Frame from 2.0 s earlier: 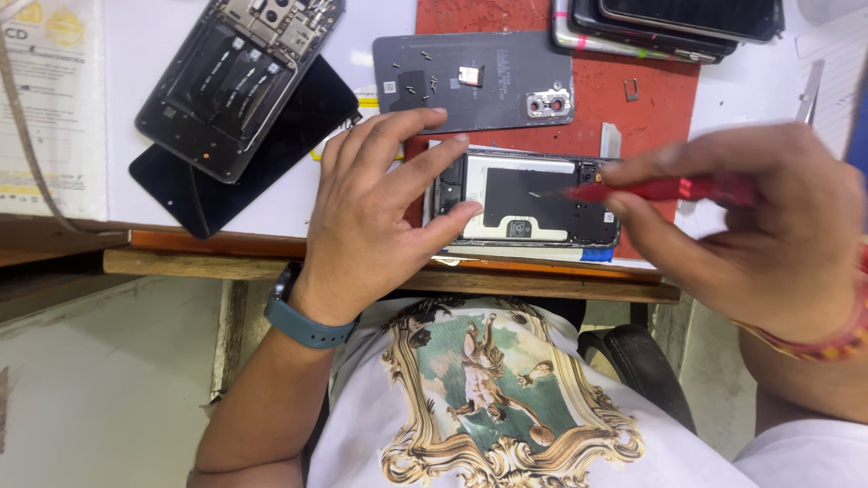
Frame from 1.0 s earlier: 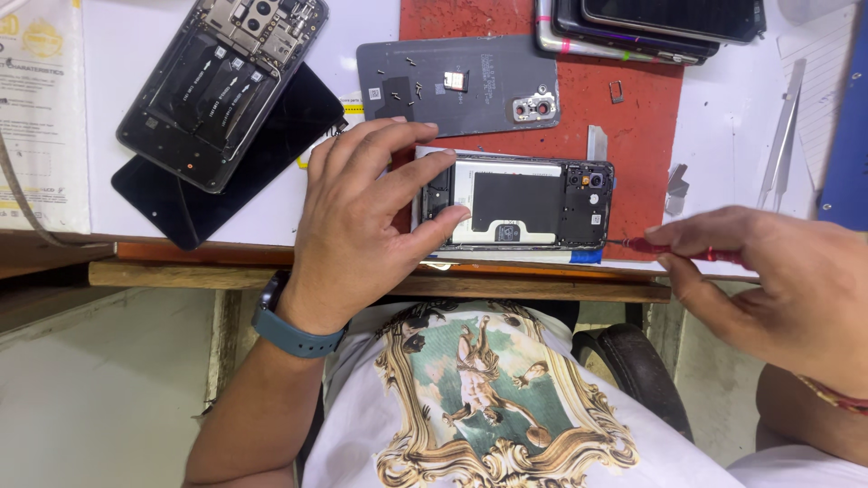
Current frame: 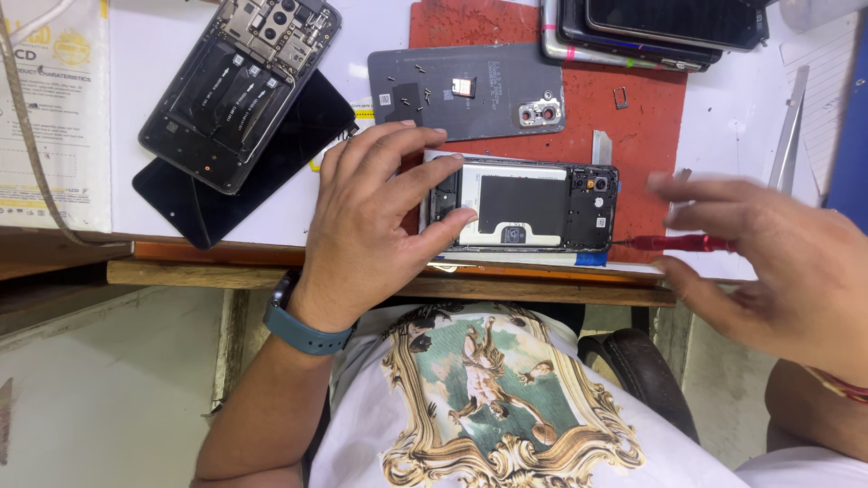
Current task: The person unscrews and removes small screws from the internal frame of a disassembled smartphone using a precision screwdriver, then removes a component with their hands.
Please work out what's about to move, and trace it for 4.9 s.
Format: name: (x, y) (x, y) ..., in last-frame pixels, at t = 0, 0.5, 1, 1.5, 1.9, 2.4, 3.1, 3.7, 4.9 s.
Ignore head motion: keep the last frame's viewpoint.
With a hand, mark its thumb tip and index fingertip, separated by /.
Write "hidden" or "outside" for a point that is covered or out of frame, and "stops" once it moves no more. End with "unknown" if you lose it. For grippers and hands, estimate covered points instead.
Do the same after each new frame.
red precision screwdriver: (681, 243) (689, 236) (502, 78) (534, 117) (542, 147) (538, 159) (715, 198) (701, 195) (699, 176)
left hand: (470, 219)/(455, 166) (471, 219)/(457, 159) (433, 180)/(383, 105) (435, 175)/(417, 121) (436, 182)/(439, 160) (437, 184)/(434, 157) (460, 205)/(443, 135) stops
right hand: (661, 255)/(686, 225) (669, 246)/(667, 215) (496, 90)/(525, 52) (522, 129)/(569, 77) (528, 159)/(572, 109) (523, 171)/(568, 128) (696, 202)/(744, 170) (678, 196)/(712, 177) (671, 193)/(708, 161)

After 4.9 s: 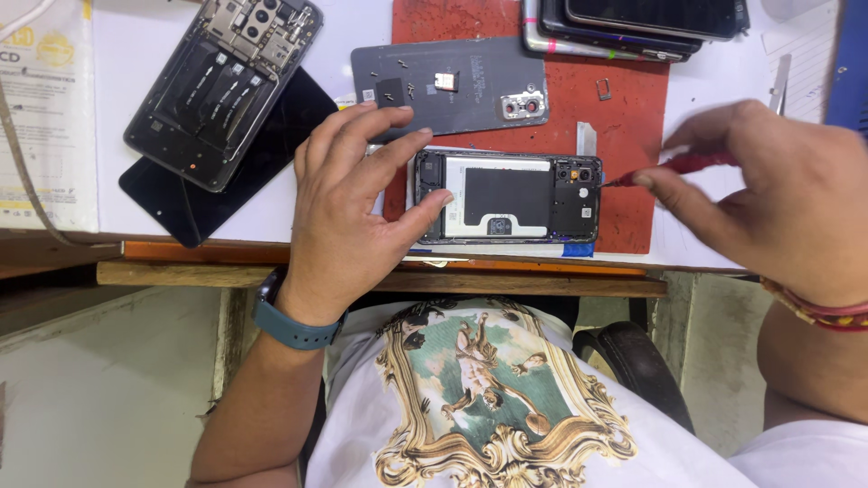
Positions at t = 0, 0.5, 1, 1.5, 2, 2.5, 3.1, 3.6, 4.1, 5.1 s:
red precision screwdriver: (674, 165) (596, 73) (490, 80) (513, 133) (516, 139) (516, 143) (517, 152) (513, 156) (511, 161) (500, 174)
left hand: (443, 200)/(425, 140) (439, 200)/(410, 120) (420, 184)/(384, 107) (418, 177)/(413, 156) (415, 178)/(416, 157) (415, 177)/(413, 156) (418, 185)/(419, 164) (418, 189)/(419, 171) (419, 190)/(417, 175) (413, 178)/(413, 163)
right hand: (649, 183)/(682, 150) (576, 87)/(625, 38) (479, 90)/(508, 47) (509, 147)/(538, 101) (507, 151)/(538, 112) (508, 158)/(541, 119) (504, 165)/(539, 125) (498, 166)/(535, 130) (493, 171)/(535, 134) (483, 187)/(511, 155)

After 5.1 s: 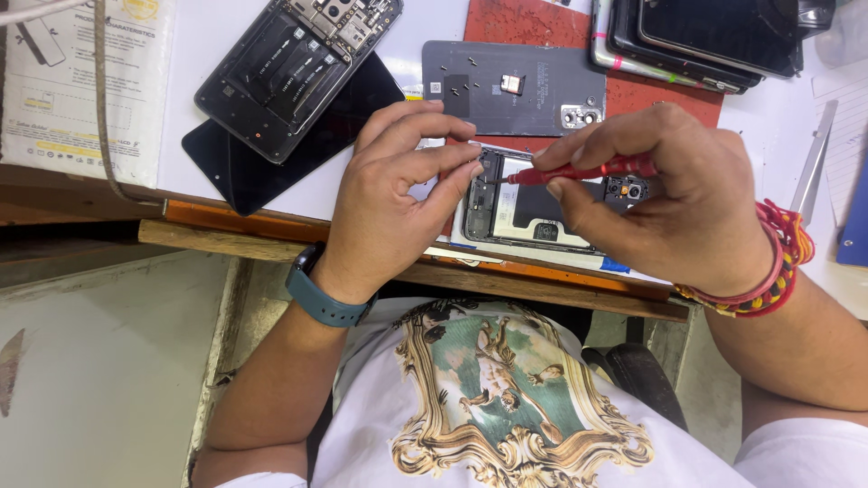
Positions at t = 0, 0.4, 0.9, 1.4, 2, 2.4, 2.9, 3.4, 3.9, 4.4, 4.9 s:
red precision screwdriver: (576, 172) (572, 168) (587, 151) (587, 161) (587, 166) (578, 172) (560, 174) (545, 182) (521, 167) (514, 161) (524, 164)
left hand: (475, 169)/(479, 154) (474, 174)/(481, 157) (480, 183)/(486, 167) (476, 191)/(481, 177) (475, 190)/(480, 176) (471, 175)/(475, 165) (473, 175)/(478, 162) (473, 176)/(478, 163) (472, 176)/(476, 161) (469, 173)/(472, 160) (477, 172)/(468, 159)
right hand: (553, 183)/(595, 155) (552, 180)/(590, 148) (567, 161)/(622, 129) (567, 167)/(623, 138) (568, 172)/(619, 146) (564, 183)/(607, 158) (544, 190)/(576, 160) (540, 204)/(540, 186) (507, 197)/(511, 172) (515, 194)/(509, 144) (503, 193)/(517, 151)

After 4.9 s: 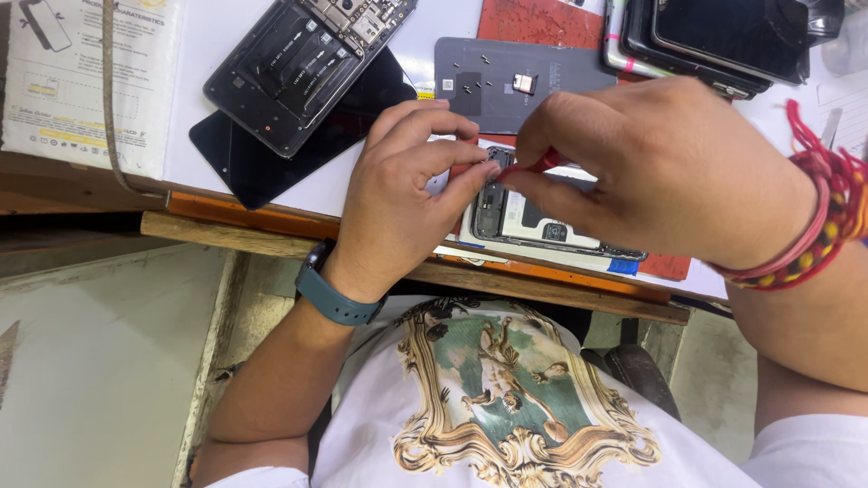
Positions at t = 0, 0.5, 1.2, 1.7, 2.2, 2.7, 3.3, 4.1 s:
red precision screwdriver: (540, 164) (547, 167) (576, 154) (567, 157) (569, 155) (567, 152) (568, 134) (566, 119)
left hand: (489, 172)/(481, 159) (485, 171)/(481, 153) (479, 170)/(471, 159) (483, 172)/(472, 158) (483, 172)/(469, 158) (488, 180)/(477, 134) (502, 202)/(468, 67) (502, 203)/(459, 60)
right hand: (519, 192)/(534, 152) (529, 195)/(536, 165) (556, 175)/(596, 152) (543, 172)/(583, 153) (546, 170)/(589, 150) (546, 167)/(582, 147) (551, 160)/(570, 128) (545, 154)/(548, 103)

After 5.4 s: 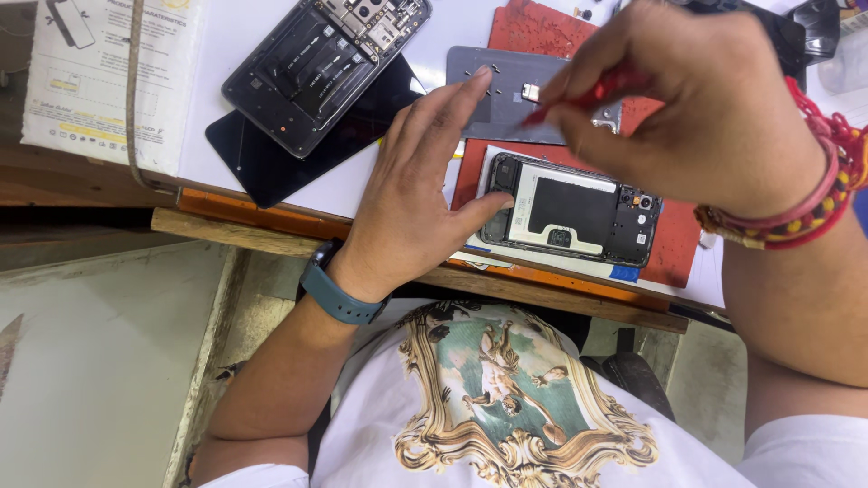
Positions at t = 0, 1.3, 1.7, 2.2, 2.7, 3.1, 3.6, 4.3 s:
red precision screwdriver: (580, 100) (593, 129) (593, 133) (600, 137) (594, 139) (576, 137) (583, 128) (578, 126)
left hand: (510, 207)/(483, 73) (490, 160)/(493, 137) (491, 159)/(493, 138) (492, 173)/(491, 100) (493, 179)/(494, 110) stops
right hand: (563, 116)/(580, 89) (562, 135)/(610, 113) (557, 137)/(605, 115) (582, 153)/(619, 125) (576, 164)/(595, 142) (558, 167)/(572, 116) (553, 160)/(565, 100) (557, 162)/(572, 105)

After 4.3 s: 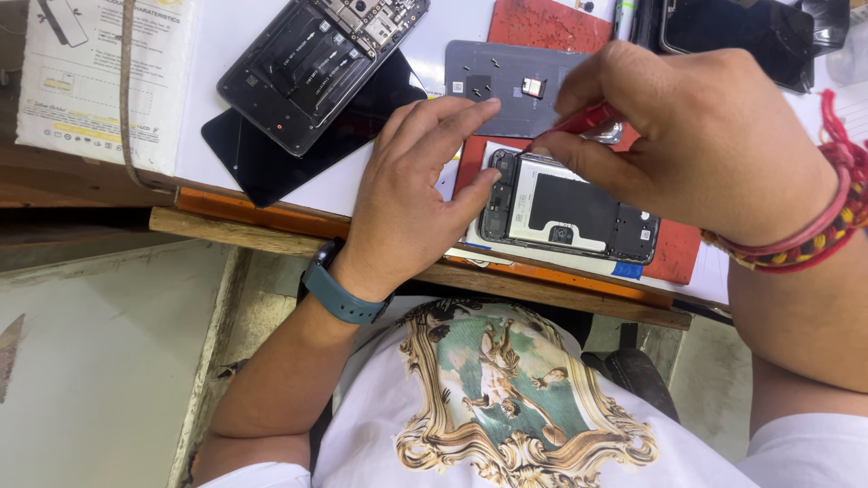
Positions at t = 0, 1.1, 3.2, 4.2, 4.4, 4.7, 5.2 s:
red precision screwdriver: (576, 123) (585, 83) (732, 244) (739, 219) (729, 217) (727, 203) (724, 203)
left hand: (492, 176)/(495, 103) (488, 156)/(477, 96) (504, 188)/(501, 128) stops
right hand: (555, 160)/(570, 102) (566, 91)/(605, 70) (703, 243)/(718, 236) (704, 212)/(747, 208) (694, 216)/(736, 204) (692, 215)/(735, 185) (691, 211)/(726, 179)

